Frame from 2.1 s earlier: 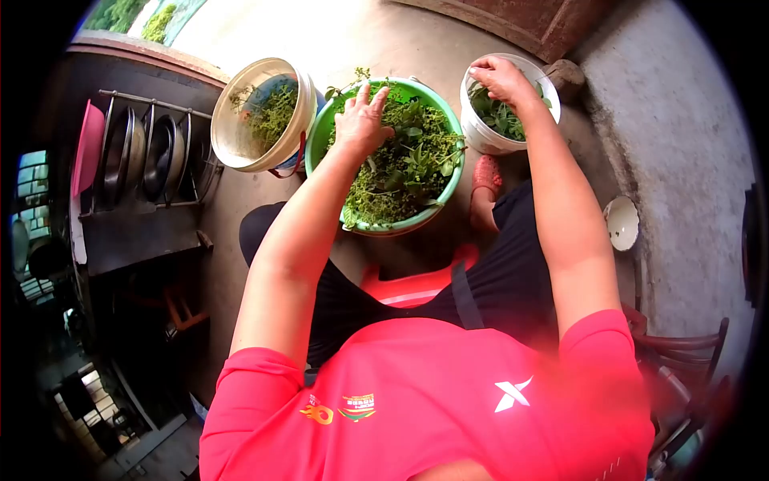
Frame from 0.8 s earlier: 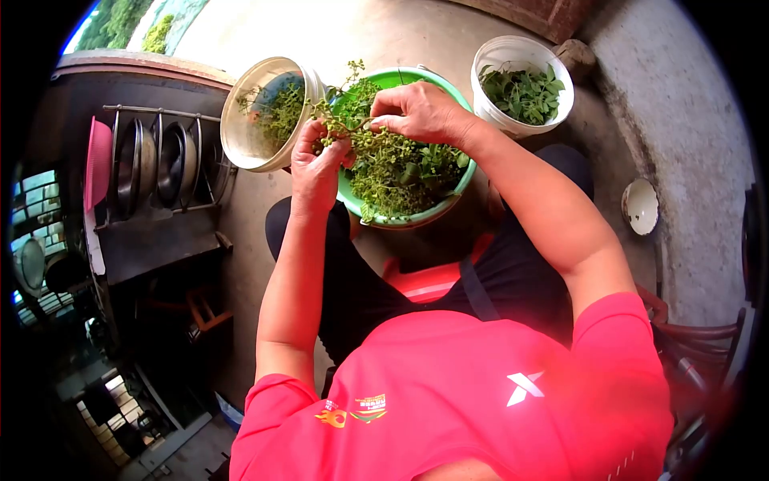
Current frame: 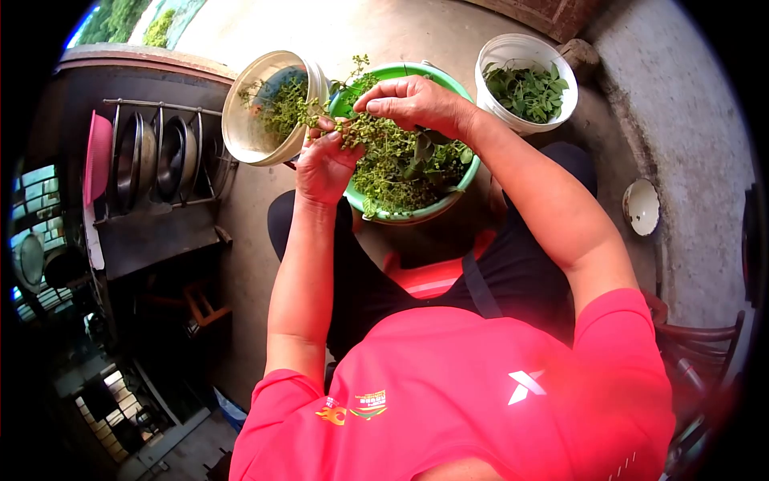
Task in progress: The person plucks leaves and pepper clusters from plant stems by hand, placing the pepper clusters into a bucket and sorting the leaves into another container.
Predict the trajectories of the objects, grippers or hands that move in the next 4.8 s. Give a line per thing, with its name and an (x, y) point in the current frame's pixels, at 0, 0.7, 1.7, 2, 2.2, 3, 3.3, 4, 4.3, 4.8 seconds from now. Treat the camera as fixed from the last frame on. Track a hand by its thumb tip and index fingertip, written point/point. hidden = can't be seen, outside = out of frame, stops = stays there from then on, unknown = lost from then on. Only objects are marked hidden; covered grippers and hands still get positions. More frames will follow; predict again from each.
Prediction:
small green pepper sprig: (342, 127) (347, 128) (319, 137) (324, 142) (318, 144) hidden hidden hidden hidden hidden
handful of green leaves: (423, 144) (438, 145) (469, 129) (478, 124) (479, 121) (459, 111) (459, 111) (461, 115) (439, 125) (437, 122)
left hand: (333, 137)/(324, 126) (349, 136)/(343, 123) (332, 144)/(320, 135) (337, 153)/(329, 147) (332, 151)/(324, 145) (243, 121)/(247, 120) (329, 121)/(322, 118) (354, 143)/(353, 140) (350, 152)/(352, 144) (364, 160)/(368, 154)
right hand: (373, 110)/(359, 108) (380, 129)/(383, 127) (425, 108)/(428, 101) (412, 86)/(417, 87) (415, 89)/(418, 88) (400, 72)/(405, 75) (396, 74)/(401, 76) (400, 74)/(402, 74) (389, 82)/(381, 79) (386, 76)/(396, 84)

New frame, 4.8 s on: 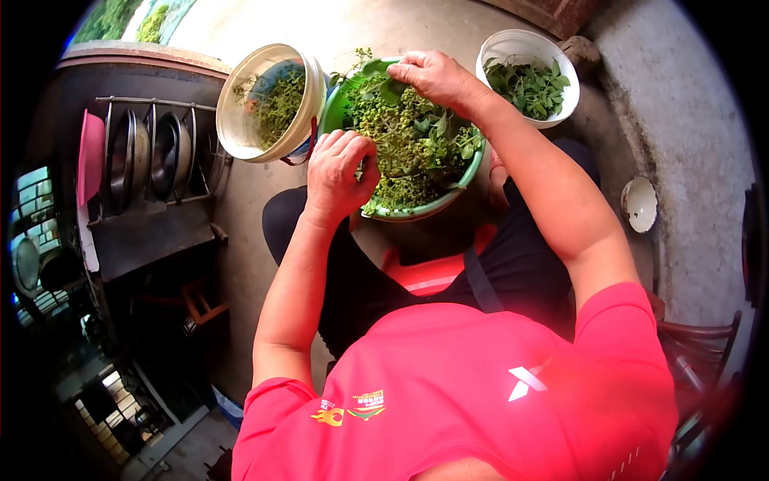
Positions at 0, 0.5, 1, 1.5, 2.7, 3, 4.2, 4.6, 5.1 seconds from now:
bushy green pepper sprig: (382, 126) (371, 131) (370, 134) (368, 130) (347, 129) (340, 125) (336, 111) (332, 110) (285, 115)
handful of green leaves: (440, 118) (428, 97) (440, 115) (450, 131) (408, 112) (402, 127) (383, 114) (380, 117) (421, 78)
left hand: (366, 157)/(370, 151) (362, 145)/(354, 134) (369, 140)/(356, 120) (354, 127)/(349, 122) (325, 124)/(319, 123) (314, 122)/(314, 121) (313, 124)/(324, 120) (311, 124)/(323, 120) (265, 122)/(268, 120)
right hand: (388, 70)/(397, 79) (395, 79)/(386, 77) (366, 118)/(370, 112) (395, 94)/(384, 98) (378, 92)/(384, 108) (371, 115)/(369, 115) (360, 119)/(355, 115) (357, 126)/(361, 120) (404, 56)/(398, 63)

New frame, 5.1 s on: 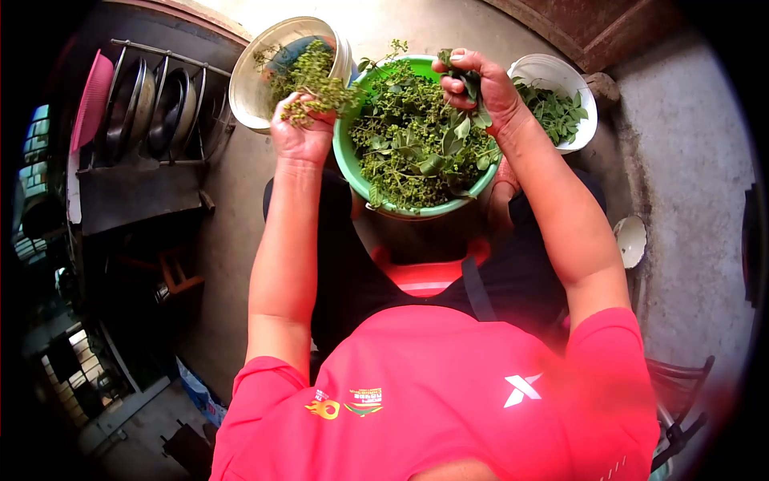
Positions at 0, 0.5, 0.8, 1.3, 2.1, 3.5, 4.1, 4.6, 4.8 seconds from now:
handful of green leaves: (466, 84) (498, 76) (492, 74) (458, 119) (497, 141) (463, 100) (513, 75) stops
left hand: (291, 92)/(296, 91) (309, 94)/(307, 91) (366, 141)/(373, 124) (360, 146)/(361, 137) (424, 183)/(416, 160) (353, 111)/(352, 112) (403, 97)/(399, 77) (378, 68)/(382, 50) (378, 69)/(386, 54)
right hand: (455, 59)/(447, 64) (491, 44)/(482, 50) (481, 45)/(471, 50) (437, 101)/(427, 96) (459, 112)/(459, 113) (455, 88)/(445, 86) (504, 52)/(494, 43) stops

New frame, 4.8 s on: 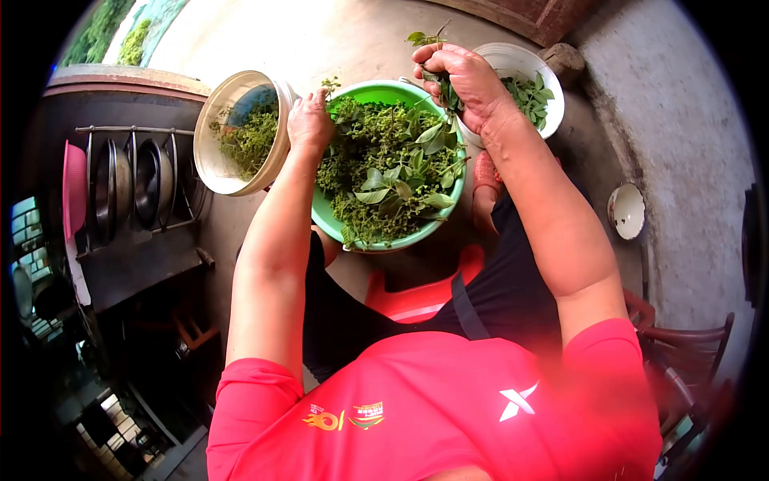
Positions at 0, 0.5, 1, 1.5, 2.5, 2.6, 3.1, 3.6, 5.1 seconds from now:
handful of green leaves: (445, 84) (412, 118) (396, 155) (391, 176) (369, 182) (377, 193) (380, 195) (460, 77) (498, 114)
large branching pepper sprig: (346, 118) (338, 148) (321, 157) (332, 151) (334, 144) (336, 143) (344, 141) (352, 152) (347, 173)
left hand: (322, 109)/(326, 91) (318, 160)/(314, 156) (307, 170)/(309, 160) (324, 173)/(328, 160) (321, 157)/(333, 150) (327, 158)/(338, 150) (343, 156)/(346, 151) (363, 164)/(369, 161) (333, 175)/(332, 163)
right hand: (429, 60)/(418, 55) (397, 94)/(385, 93) (383, 127)/(368, 127) (354, 148)/(353, 149) (368, 164)/(360, 160) (358, 169)/(361, 158) (362, 170)/(369, 165) (463, 76)/(469, 69) (359, 155)/(360, 133)

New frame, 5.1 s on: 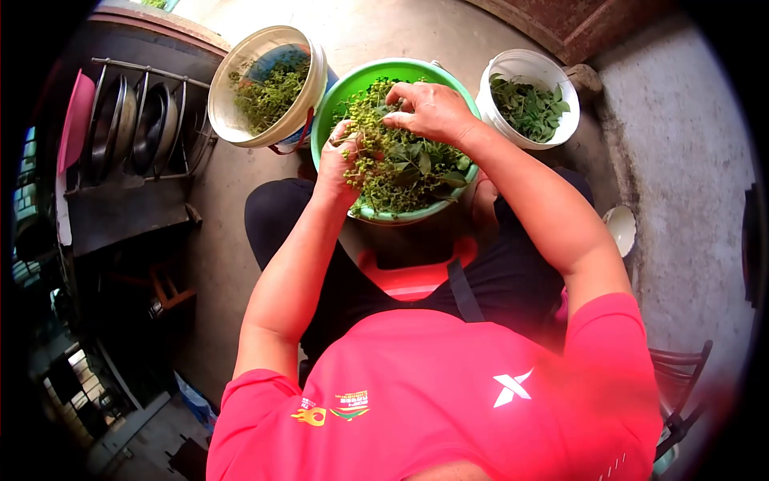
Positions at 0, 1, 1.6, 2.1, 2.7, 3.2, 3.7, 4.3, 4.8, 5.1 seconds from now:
large branching pepper sprig: (375, 135) (382, 147) (368, 146) (328, 126) (273, 102) (273, 102) (273, 102) hidden hidden hidden
leafy stem piece: hidden hidden hidden hidden hidden hidden (440, 114) (437, 94) (529, 68) hidden
left hand: (362, 133)/(362, 122) (383, 140)/(388, 122) (366, 127)/(372, 120) (310, 116)/(336, 107) (250, 98)/(237, 93) (422, 184)/(429, 168) (373, 137)/(369, 129) (377, 155)/(376, 142) (401, 191)/(403, 175) (411, 195)/(409, 181)
right hand: (389, 120)/(392, 101) (387, 88)/(385, 89) (497, 37)/(497, 38) (471, 63)/(469, 61) (448, 68)/(443, 65) (442, 85)/(435, 78) (450, 112)/(444, 110) (455, 98)/(453, 111) (535, 73)/(538, 83) (438, 83)/(435, 65)

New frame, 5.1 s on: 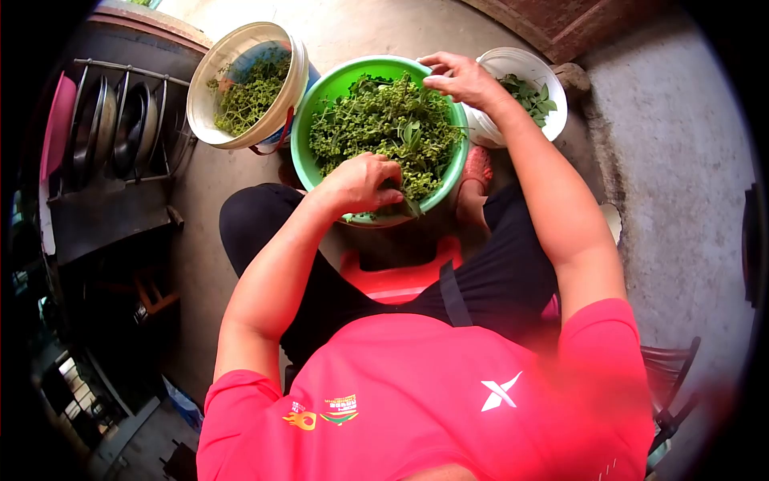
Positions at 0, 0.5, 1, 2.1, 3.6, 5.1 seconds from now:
tiny pepper cluster: hidden (385, 95) (376, 116) (294, 96) hidden hidden
short twig with dark leaves: hidden hidden hidden hidden (370, 77) (348, 100)
left hand: (395, 198)/(393, 183) (363, 115)/(354, 98) (373, 120)/(367, 113) (289, 81)/(291, 71) (286, 75)/(292, 73) (355, 115)/(346, 107)
right hand: (425, 82)/(421, 63) (389, 70)/(384, 72) (385, 104)/(378, 100) (410, 74)/(403, 58) (365, 79)/(365, 76) (354, 73)/(352, 81)

